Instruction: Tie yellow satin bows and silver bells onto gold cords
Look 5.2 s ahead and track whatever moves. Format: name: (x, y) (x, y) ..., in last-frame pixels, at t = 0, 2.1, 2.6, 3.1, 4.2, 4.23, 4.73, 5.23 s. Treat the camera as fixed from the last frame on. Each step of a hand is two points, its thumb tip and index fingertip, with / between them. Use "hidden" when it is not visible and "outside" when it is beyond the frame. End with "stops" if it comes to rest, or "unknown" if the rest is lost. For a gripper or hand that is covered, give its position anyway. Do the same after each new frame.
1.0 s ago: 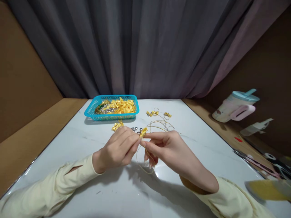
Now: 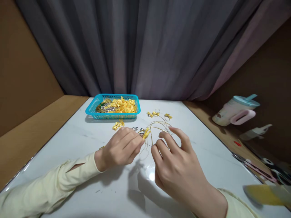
yellow satin bow with bell and gold loop: (146, 134) (124, 111) (138, 131) (135, 131) (140, 141) (141, 140) (136, 131) (138, 132)
needle with gold thread: (151, 139) hidden hidden (193, 147) (149, 149) (149, 150) (137, 188) (142, 165)
left hand: (142, 141)/(145, 143) (124, 109)/(125, 116) (136, 127)/(132, 138) (133, 128)/(129, 138) (136, 139)/(135, 150) (136, 139)/(135, 150) (133, 132)/(133, 140) (134, 132)/(134, 141)

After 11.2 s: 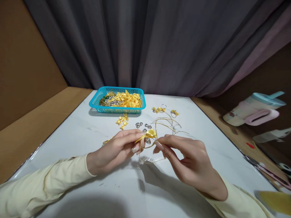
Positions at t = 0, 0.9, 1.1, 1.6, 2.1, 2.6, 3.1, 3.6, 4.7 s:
yellow satin bow with bell and gold loop: (147, 135) (149, 141) (150, 143) (149, 143) (149, 142) (149, 142) (149, 144) (149, 142) (150, 146)
needle with gold thread: (154, 139) (157, 146) (159, 148) (156, 149) (153, 146) (154, 145) (153, 145) (152, 144) hidden
left hand: (143, 135)/(139, 145) (145, 138)/(141, 152) (147, 141)/(142, 156) (146, 141)/(142, 156) (145, 140)/(143, 154) (146, 141)/(141, 154) (146, 142)/(141, 155) (147, 143)/(142, 156) (145, 148)/(144, 158)
right hand: (162, 146)/(156, 151) (166, 149)/(159, 157) (169, 152)/(161, 161) (162, 151)/(160, 167) (159, 149)/(156, 164) (165, 151)/(153, 156) (167, 155)/(153, 156) (163, 149)/(154, 154) (155, 149)/(153, 144)

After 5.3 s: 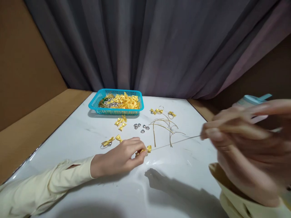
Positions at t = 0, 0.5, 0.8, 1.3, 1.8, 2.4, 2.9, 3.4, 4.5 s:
yellow satin bow with bell and gold loop: (147, 150) (147, 152) (150, 156) (149, 162) (146, 150) (146, 151) (148, 150) (148, 147) (146, 149)
needle with gold thread: hidden hidden hidden (182, 112) (164, 117) (150, 152) (152, 151) (151, 148) (150, 149)
left hand: (145, 151)/(142, 160) (145, 153)/(141, 162) (148, 156)/(143, 165) (148, 160)/(143, 169) (145, 148)/(139, 158) (146, 151)/(139, 160) (146, 150)/(139, 161) (147, 148)/(142, 158) (145, 148)/(142, 162)

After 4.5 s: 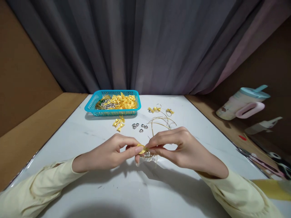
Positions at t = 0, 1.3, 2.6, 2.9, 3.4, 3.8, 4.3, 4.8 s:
yellow satin bow with bell and gold loop: (144, 150) (143, 138) (143, 137) (142, 137) (141, 137) (143, 136) (141, 134) (142, 137)
needle with gold thread: (147, 149) (145, 145) (143, 144) (142, 143) (143, 142) (143, 142) (141, 142) (140, 145)
left hand: (143, 148)/(140, 162) (139, 138)/(138, 152) (138, 138)/(136, 151) (137, 138)/(136, 151) (135, 134)/(136, 148) (140, 133)/(135, 148) (137, 133)/(132, 149) (138, 138)/(137, 149)
right hand: (151, 150)/(145, 152) (147, 147)/(150, 162) (144, 145)/(147, 159) (144, 143)/(146, 157) (148, 147)/(144, 154) (146, 148)/(142, 150) (145, 148)/(139, 148) (149, 145)/(150, 145)

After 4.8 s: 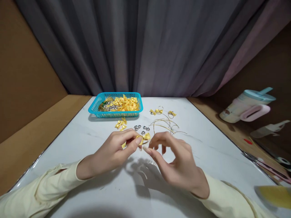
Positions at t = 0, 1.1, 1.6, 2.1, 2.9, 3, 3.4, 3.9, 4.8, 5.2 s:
yellow satin bow with bell and gold loop: (144, 138) (150, 162) (148, 169) (154, 168) (145, 147) (146, 147) (146, 147) (144, 148) (148, 134) (147, 135)
needle with gold thread: (142, 147) (208, 109) (237, 94) (158, 122) (151, 148) (152, 147) (152, 144) (218, 90) (147, 140) (144, 142)
left hand: (140, 139)/(139, 151) (147, 165)/(140, 175) (147, 172)/(138, 179) (150, 163)/(144, 177) (143, 144)/(141, 158) (143, 148)/(141, 159) (144, 148)/(140, 160) (142, 145)/(135, 158) (144, 136)/(140, 150) (144, 139)/(140, 151)
right hand: (150, 147)/(151, 146) (211, 104)/(241, 91) (239, 85)/(271, 77) (161, 117)/(161, 116) (151, 149)/(147, 151) (153, 148)/(148, 151) (154, 144)/(147, 146) (208, 95)/(215, 77) (149, 141)/(146, 149) (144, 145)/(143, 153)

